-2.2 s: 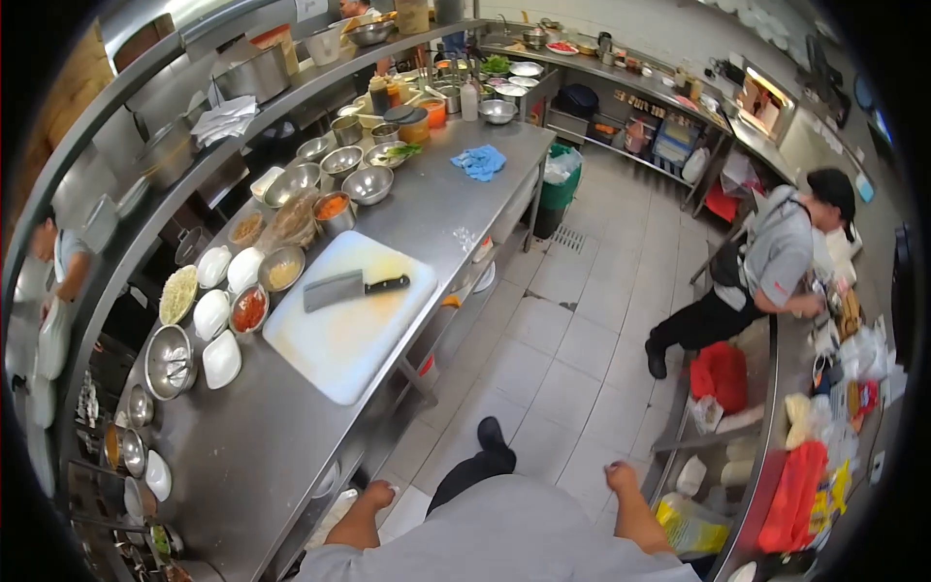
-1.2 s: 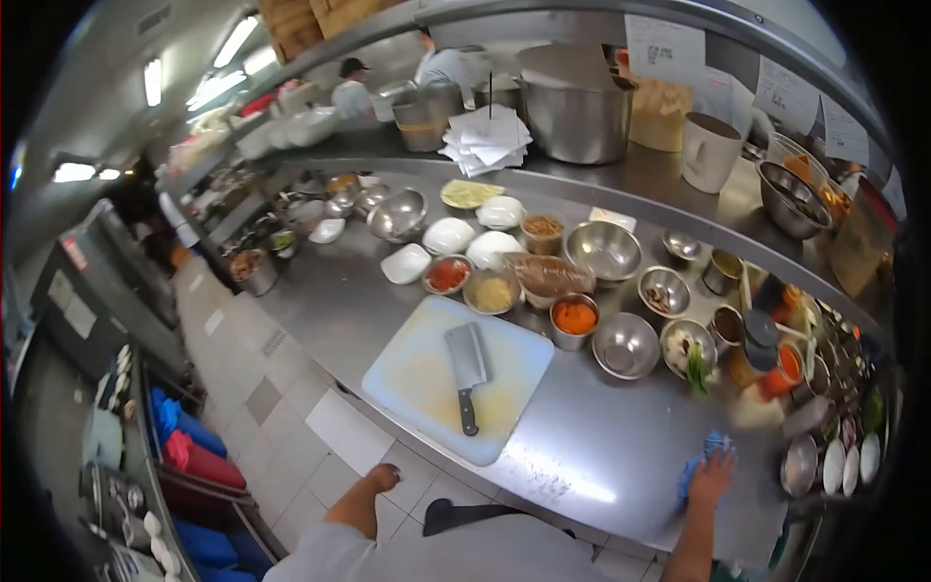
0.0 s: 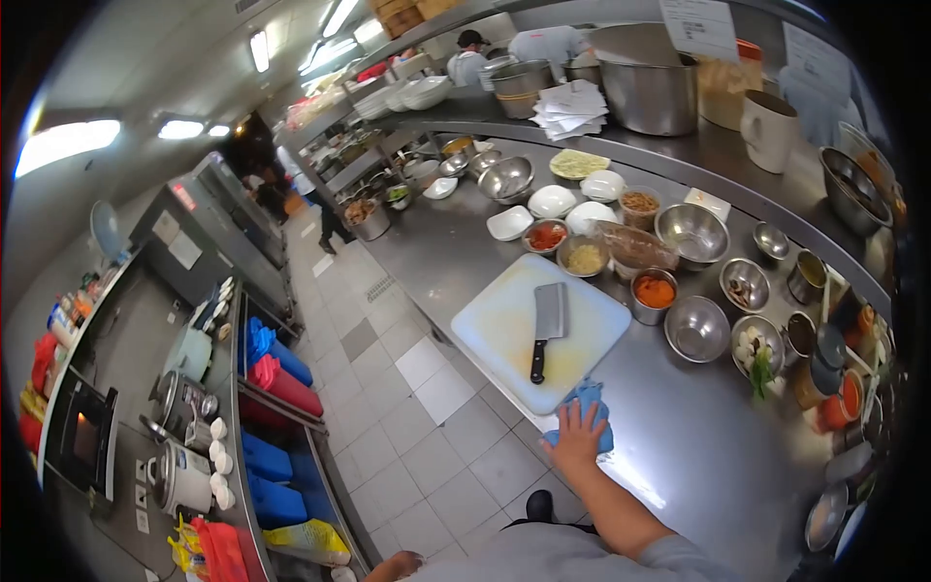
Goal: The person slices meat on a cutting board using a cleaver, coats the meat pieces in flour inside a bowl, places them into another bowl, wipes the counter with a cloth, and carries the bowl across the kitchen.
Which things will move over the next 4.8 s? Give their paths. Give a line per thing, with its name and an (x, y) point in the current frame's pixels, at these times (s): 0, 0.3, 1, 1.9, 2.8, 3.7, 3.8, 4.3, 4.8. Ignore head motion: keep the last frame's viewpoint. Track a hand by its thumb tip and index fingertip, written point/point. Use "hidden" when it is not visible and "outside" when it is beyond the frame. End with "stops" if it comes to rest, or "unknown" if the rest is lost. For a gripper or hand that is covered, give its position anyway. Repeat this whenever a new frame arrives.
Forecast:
blue cleaning cloth: (583, 413) (638, 457) outside (587, 423) outside (679, 462) stops
left hand: (425, 556)/(423, 551) (424, 516)/(426, 507) (434, 509)/(436, 505) (424, 521)/(432, 515) (441, 514)/(443, 509) (484, 469)/(487, 468) (475, 476)/(477, 475) (440, 520)/(442, 518) (436, 520)/(442, 519)
right hand: (547, 435)/(569, 403) (605, 494)/(628, 462) outside (583, 461)/(592, 438) outside (682, 462)/(702, 450) stops

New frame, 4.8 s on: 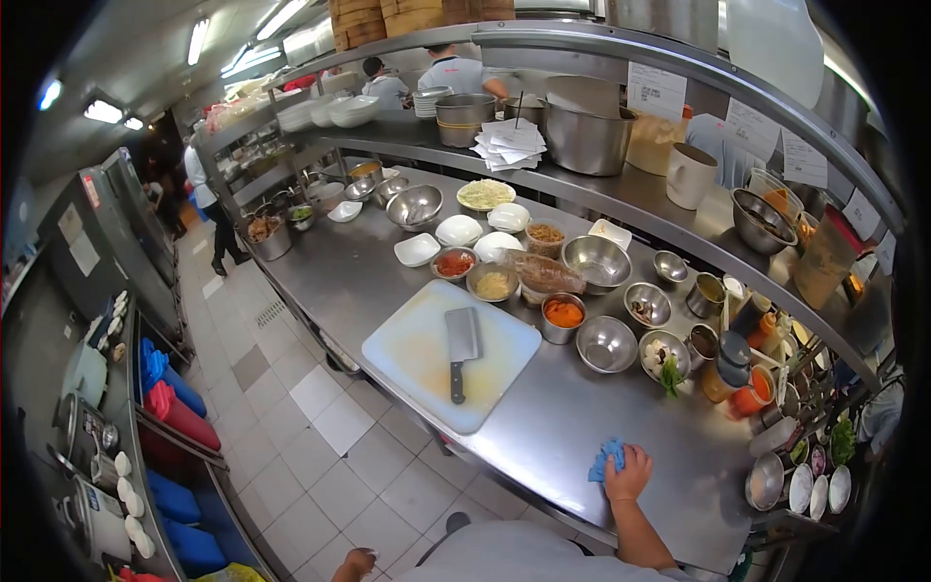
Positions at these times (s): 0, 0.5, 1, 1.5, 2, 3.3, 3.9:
small crumpled white paper: hidden (362, 543) (365, 547) (368, 552) hidden (348, 536) (357, 523)
left hand: (372, 550)/(378, 549) (367, 545)/(365, 542) (371, 562)/(372, 560) (369, 553)/(369, 548) (362, 547)/(362, 542) (349, 534)/(343, 533) (361, 526)/(359, 522)

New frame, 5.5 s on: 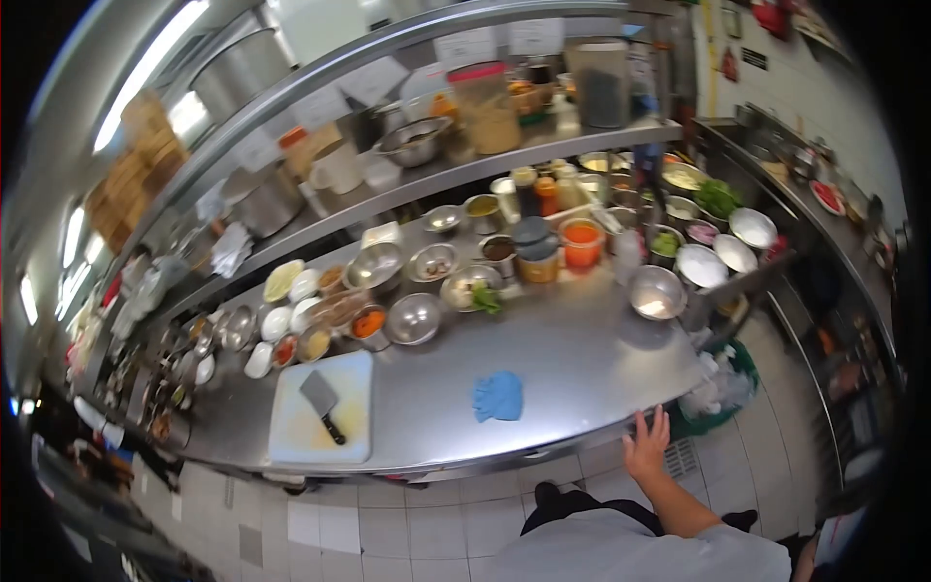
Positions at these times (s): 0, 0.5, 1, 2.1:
small crumpled white paper: hidden (496, 552) (702, 431) (812, 238)

